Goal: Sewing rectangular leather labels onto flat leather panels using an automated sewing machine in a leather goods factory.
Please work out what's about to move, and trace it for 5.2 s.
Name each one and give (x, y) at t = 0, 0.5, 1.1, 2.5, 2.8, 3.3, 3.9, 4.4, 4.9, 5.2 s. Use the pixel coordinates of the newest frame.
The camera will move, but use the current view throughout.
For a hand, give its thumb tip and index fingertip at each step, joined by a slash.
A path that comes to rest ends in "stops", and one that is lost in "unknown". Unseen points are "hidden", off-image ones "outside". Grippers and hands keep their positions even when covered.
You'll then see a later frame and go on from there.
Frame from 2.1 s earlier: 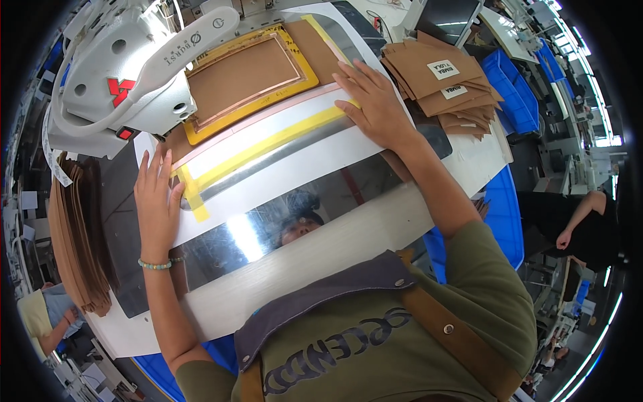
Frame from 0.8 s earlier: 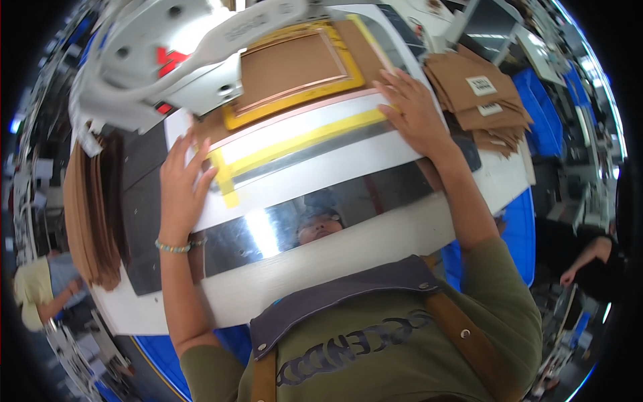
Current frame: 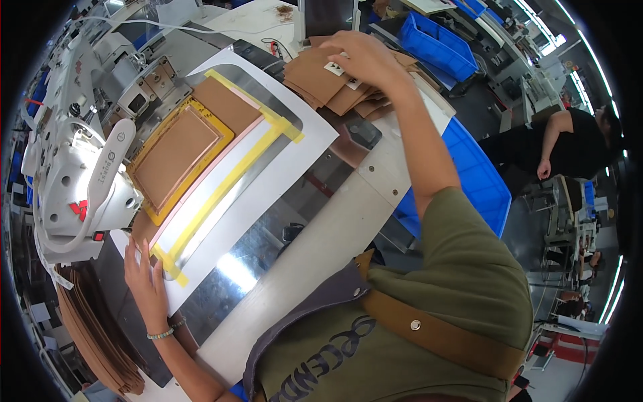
small brown patch with white label: (330, 68) (241, 93) (169, 164) (179, 153) (173, 149) (177, 148) (188, 168) (199, 183) (207, 186) (204, 189)
left hand: (155, 263)/(144, 239) (145, 261)/(129, 238) (145, 220)/(144, 210) (143, 197)/(142, 176) (128, 222)/(123, 203) (143, 189)/(144, 171) (130, 225)/(129, 216) (182, 272)/(184, 256) outside (226, 256)/(227, 225)
right hand: (329, 57)/(324, 49) (246, 82)/(243, 78) (172, 160)/(164, 162) (174, 192)/(164, 207) (159, 203)/(152, 214) (164, 198)/(156, 206) (174, 187)/(162, 193) (185, 207)/(174, 210) (241, 148)/(229, 141) (242, 150)/(223, 145)

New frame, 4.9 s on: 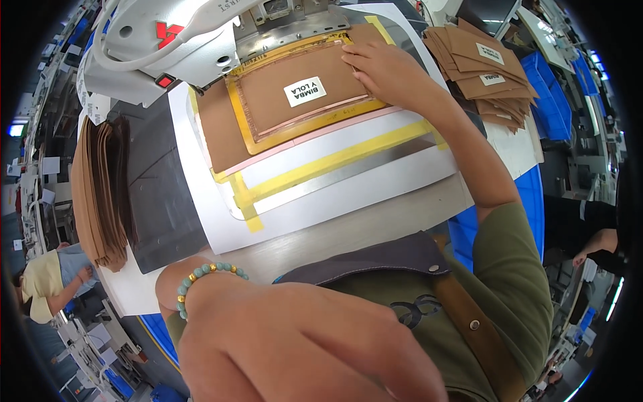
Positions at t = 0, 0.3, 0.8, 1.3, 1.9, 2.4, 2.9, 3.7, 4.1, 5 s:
large brown panel: (299, 96) (299, 96) (299, 96) (299, 96) (284, 100) (255, 110) (234, 120) (214, 130) (215, 134) (210, 124)
small brown patch with white label: (303, 90) (298, 93) (302, 92) (302, 93) (290, 97) (260, 104) (235, 115) (215, 124) (212, 129) (207, 119)
yellow-framed sewing template: (313, 131) (313, 131) (313, 131) (313, 131) (297, 135) (270, 144) (248, 155) (228, 167) (227, 168) (224, 157)
left hand: outside (308, 165)/(329, 133) (278, 121)/(276, 90) (278, 120)/(277, 88) (280, 115)/(276, 87) (284, 116)/(275, 89) (273, 117)/(259, 93) (220, 147)/(218, 122) (238, 159)/(245, 130) (245, 152)/(249, 120)
right hand: (356, 73)/(346, 61) (355, 75)/(338, 61) (357, 78)/(336, 60) (354, 75)/(336, 58) (343, 78)/(324, 63) (314, 85)/(296, 72) (286, 94)/(271, 83) (294, 108)/(273, 95) (279, 139)/(251, 135) (281, 136)/(258, 133)

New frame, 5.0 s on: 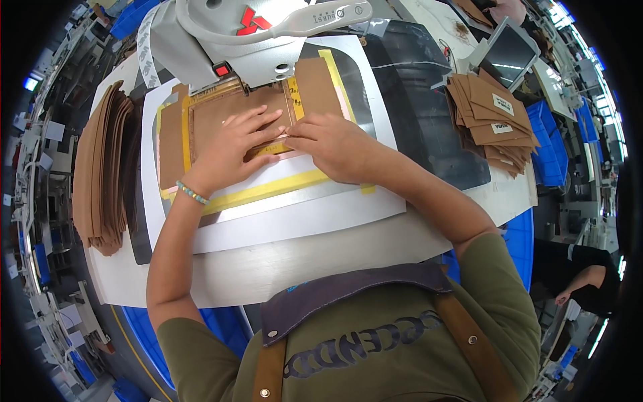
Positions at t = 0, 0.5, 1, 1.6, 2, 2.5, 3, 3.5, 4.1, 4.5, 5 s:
large brown panel: (245, 126) (243, 103) (245, 89) (246, 93) (260, 89) (322, 77) (284, 105) (184, 185) (150, 301) (196, 329) (192, 328)
small brown patch with white label: (238, 121) (235, 101) (234, 89) (234, 95) (250, 87) (314, 74) (280, 113) (172, 201) (155, 314) (199, 338) (197, 333)
yellow-framed sewing template: (253, 161) (250, 135) (253, 118) (254, 120) (268, 114) (332, 99) stops
left hand: (275, 160)/(283, 130) (274, 135)/(277, 107) (248, 117)/(252, 100) (171, 127)/(168, 111) (182, 120)/(183, 102) (241, 101)/(235, 101) (205, 162)/(209, 145) (131, 232)/(126, 238) (133, 355)/(134, 356) (191, 353)/(182, 365) (114, 312)/(107, 308)
right hand: (312, 152)/(291, 145) (319, 126)/(305, 115) (316, 127)/(307, 122) (317, 137)/(308, 133) (357, 139)/(343, 126) (314, 170)/(299, 163) (315, 165)/(304, 161) (328, 155)/(316, 151) (325, 153)/(313, 150) (327, 154)/(314, 151) (322, 165)/(310, 161)

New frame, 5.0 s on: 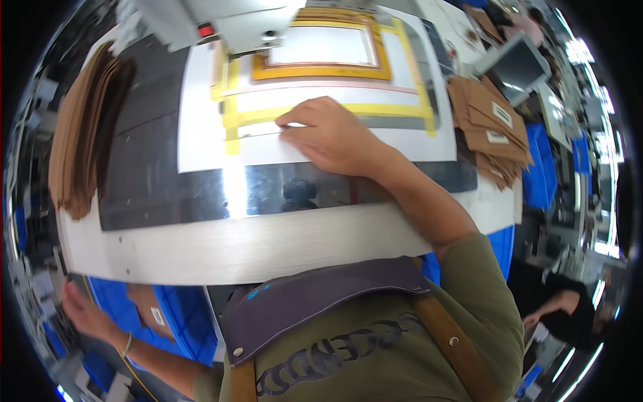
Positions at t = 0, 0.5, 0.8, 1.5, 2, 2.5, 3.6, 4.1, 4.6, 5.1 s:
right hand: (298, 146)/(284, 141) (466, 117)/(461, 103) (541, 207)/(545, 202) (455, 218)/(455, 217) (448, 217)/(447, 206) (450, 214)/(452, 205) (448, 217)/(452, 211) (451, 216)/(452, 211) (451, 216)/(450, 213) (468, 216)/(469, 215)

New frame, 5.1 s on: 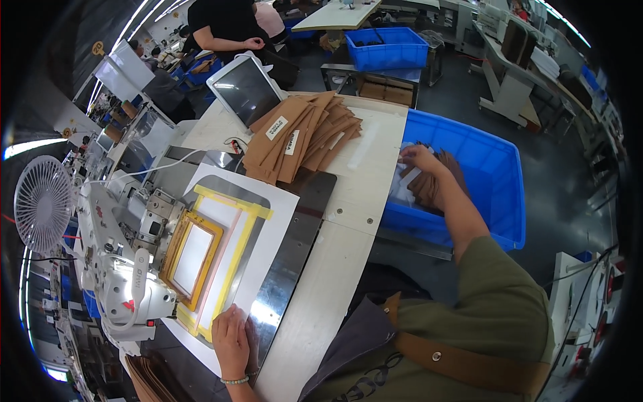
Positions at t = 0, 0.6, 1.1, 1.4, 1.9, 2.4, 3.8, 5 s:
long translucent white strip: (404, 169) (378, 166) (259, 309) (267, 309) (246, 308) (245, 296) (224, 281) (223, 286)
right hand: (400, 162)/(400, 160) (371, 169)/(365, 163) (256, 316)/(255, 313) (263, 315)/(260, 314) (262, 300)/(261, 299) (251, 271)/(250, 270) (237, 272)/(233, 261) (226, 268)/(228, 260)

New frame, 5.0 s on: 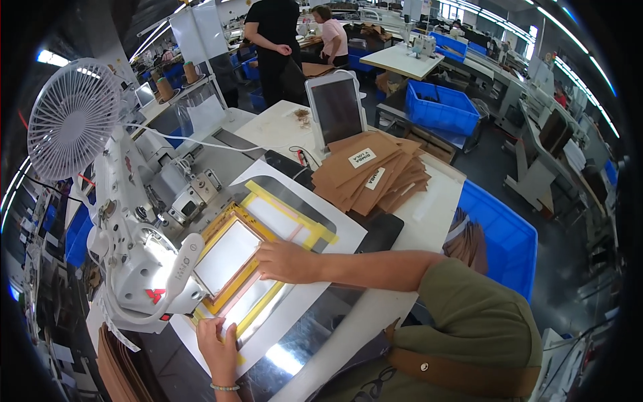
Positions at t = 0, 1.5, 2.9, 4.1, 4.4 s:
translucent white strip: hidden hidden hidden (255, 242) (222, 274)
left hand: (234, 328)/(224, 323) (249, 319)/(236, 298) (256, 321)/(255, 319) (216, 344)/(207, 331) (225, 321)/(209, 303)
right hand: (264, 280)/(268, 272) (257, 291)/(249, 294) (260, 310)/(255, 308) (258, 234)/(258, 233) (228, 266)/(227, 266)

